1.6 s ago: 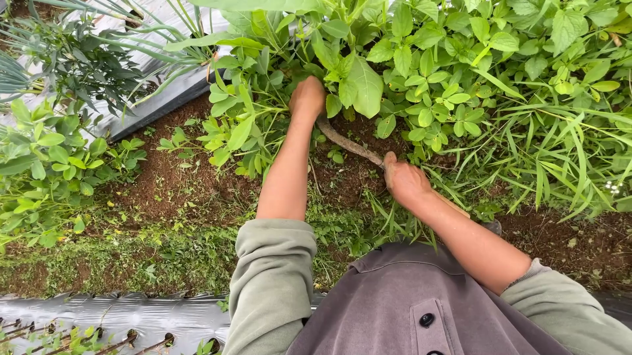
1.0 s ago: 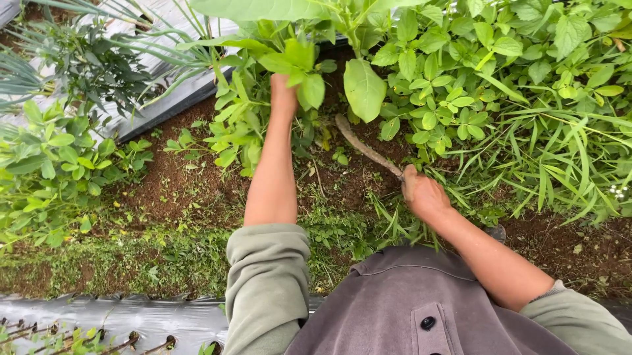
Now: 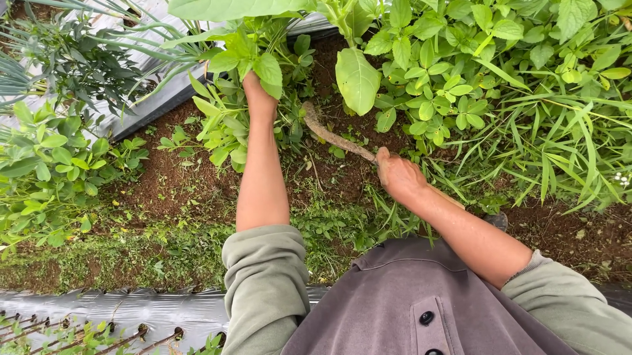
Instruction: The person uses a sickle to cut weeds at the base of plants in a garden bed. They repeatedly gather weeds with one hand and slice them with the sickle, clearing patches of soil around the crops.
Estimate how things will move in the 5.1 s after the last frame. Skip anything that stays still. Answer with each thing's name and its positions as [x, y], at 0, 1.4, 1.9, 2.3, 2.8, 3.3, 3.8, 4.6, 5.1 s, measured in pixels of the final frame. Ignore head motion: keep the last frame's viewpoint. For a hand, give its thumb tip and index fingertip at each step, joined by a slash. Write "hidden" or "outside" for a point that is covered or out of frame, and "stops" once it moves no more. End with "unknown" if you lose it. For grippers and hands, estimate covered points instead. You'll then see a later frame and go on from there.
curved sickle with wooden handle: [357, 150] [363, 151] [358, 138] [354, 147] [365, 147] [391, 158] [418, 168] [426, 172] [474, 182]
bunch of broad-leaved weeds with roots: [254, 61] [250, 75] [240, 77] [240, 72] [235, 76] [232, 90] [97, 269] outside hidden
left hand: [282, 80]/[285, 71] [263, 65]/[261, 72] [259, 61]/[263, 61] [268, 63]/[271, 62] [262, 62]/[274, 66] [256, 81]/[274, 83] [112, 248]/[133, 246] outside [340, 237]/[338, 234]
right hand: [381, 154]/[382, 177] [387, 168]/[391, 170] [376, 158]/[378, 157] [375, 148]/[376, 178] [388, 169]/[391, 170] [406, 181]/[415, 185] [444, 193]/[438, 200] [436, 198]/[444, 195] [472, 214]/[482, 206]

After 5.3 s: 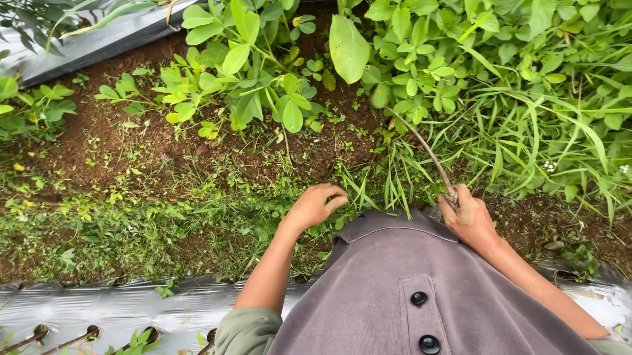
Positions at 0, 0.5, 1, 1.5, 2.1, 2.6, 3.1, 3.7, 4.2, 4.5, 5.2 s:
curved sickle with wooden handle: [442, 173] [469, 155] [535, 174] outside [611, 179] outside outside [631, 134] [600, 127] [556, 123] [510, 111]
left hand: [348, 198]/[347, 196] [383, 143]/[385, 135] [413, 149]/[411, 132] [465, 166]/[462, 161] [428, 80]/[440, 67] [445, 84]/[454, 85] [438, 84]/[448, 78] [442, 84]/[429, 72] [457, 81]/[449, 86] [431, 100]/[424, 104] [437, 94]/[429, 97]
right hand: [441, 203]/[450, 198] [459, 180]/[466, 179] [505, 195]/[514, 205] [595, 177]/[588, 208] [574, 197]/[579, 206] [596, 183]/[586, 202] [629, 171]/[622, 187] [607, 162]/[621, 172] [591, 153]/[600, 160] [559, 150]/[563, 154] [509, 139]/[510, 141]

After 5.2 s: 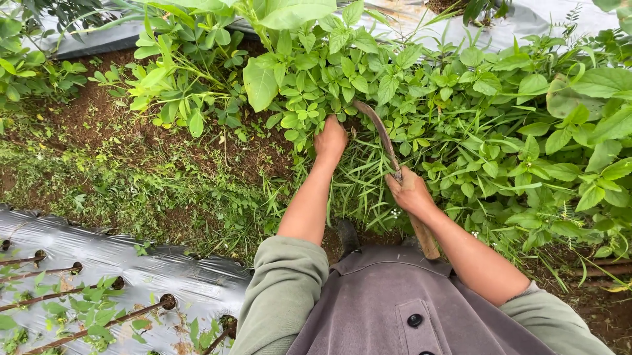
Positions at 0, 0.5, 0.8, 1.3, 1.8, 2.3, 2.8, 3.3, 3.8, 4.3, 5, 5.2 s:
curved sickle with wooden handle: [392, 158] [394, 160] [421, 178] [434, 184] [438, 189] [425, 190] [426, 189] [433, 184] [410, 176] [424, 177] [408, 182] [405, 179]
left hand: [340, 130]/[339, 131] [335, 127]/[339, 126] [328, 135]/[329, 136] [345, 168]/[348, 167] [351, 154]/[348, 142] [354, 176]/[358, 173] [354, 187]/[354, 189] [364, 137]/[360, 135] [344, 138]/[346, 139] [360, 142]/[347, 153] [340, 150]/[342, 136] [341, 150]/[344, 140]
right hand: [384, 181]/[391, 184] [388, 184]/[394, 186] [416, 205]/[423, 206] [423, 208]/[431, 212] [430, 215]/[439, 216] [419, 216]/[427, 213] [422, 213]/[430, 212] [425, 208]/[434, 207] [404, 198]/[413, 203] [416, 203]/[424, 204] [400, 201]/[408, 202] [401, 201]/[407, 202]

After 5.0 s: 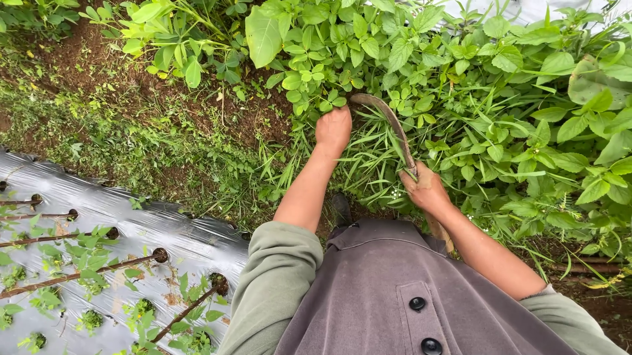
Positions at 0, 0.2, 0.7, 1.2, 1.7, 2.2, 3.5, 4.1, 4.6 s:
curved sickle with wooden handle: [408, 158] [405, 155] [412, 161] [430, 166] [434, 165] [436, 169] [411, 166] [406, 166] [405, 163]
left hand: [342, 118]/[345, 103] [343, 118]/[347, 108] [340, 122]/[348, 121] [311, 187]/[309, 186] [359, 121]/[356, 119] [374, 153]/[365, 141] [326, 128]/[332, 120] [322, 127]/[319, 121] [332, 126]/[319, 111]
right hand: [397, 176]/[405, 178] [398, 177]/[404, 179] [408, 186]/[413, 187] [422, 189]/[430, 199] [420, 186]/[429, 191] [424, 192]/[433, 195] [406, 188]/[414, 187] [400, 187]/[409, 187] [396, 184]/[404, 183]

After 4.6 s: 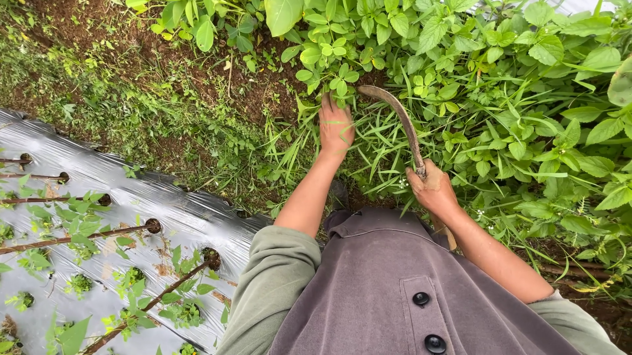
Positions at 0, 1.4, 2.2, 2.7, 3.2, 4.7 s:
curved sickle with wooden handle: [417, 155] [419, 165] [406, 154] [390, 136] [395, 144] [377, 139]
small handful of grassy weeds: hidden [307, 123] [318, 116] [332, 99] [320, 102] [310, 116]
left hand: [345, 110]/[333, 92] [320, 138]/[322, 138] [319, 112]/[311, 103] [339, 113]/[329, 108] [319, 109]/[323, 111] [326, 129]/[304, 123]
right hand: [405, 175]/[412, 175] [410, 189]/[418, 191] [400, 178]/[409, 178] [379, 153]/[391, 165] [389, 161]/[396, 175] [383, 161]/[389, 163]

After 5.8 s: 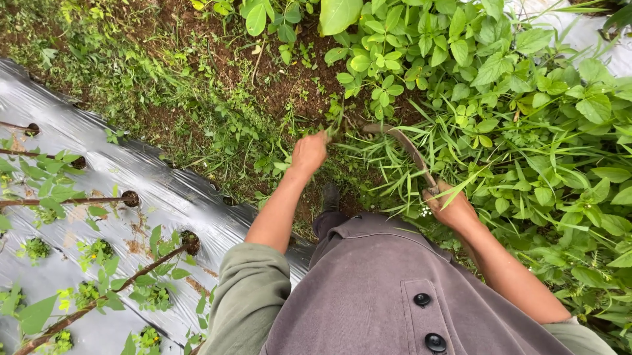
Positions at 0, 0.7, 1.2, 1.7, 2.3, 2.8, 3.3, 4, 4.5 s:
curved sickle with wooden handle: [425, 171] [424, 179] [374, 152] [329, 143] [338, 149] [343, 139] [326, 143] [326, 145] [342, 146]
small handful of grassy weeds: [326, 133] [303, 161] [286, 123] [274, 131] [249, 145] [296, 154] [275, 138] [270, 130] [209, 171]
left hand: [323, 141]/[325, 145] [301, 163]/[303, 167] [299, 126]/[280, 113] [276, 140]/[271, 130] [252, 141]/[249, 138] [284, 116]/[286, 134] [280, 134]/[275, 135] [270, 138]/[273, 139] [238, 170]/[242, 163]
right hand: [423, 199]/[432, 199] [425, 207]/[430, 209] [371, 176]/[378, 172] [332, 162]/[344, 161] [346, 171]/[353, 176] [339, 160]/[349, 155] [329, 162]/[340, 158] [331, 167]/[342, 163] [339, 169]/[348, 167]

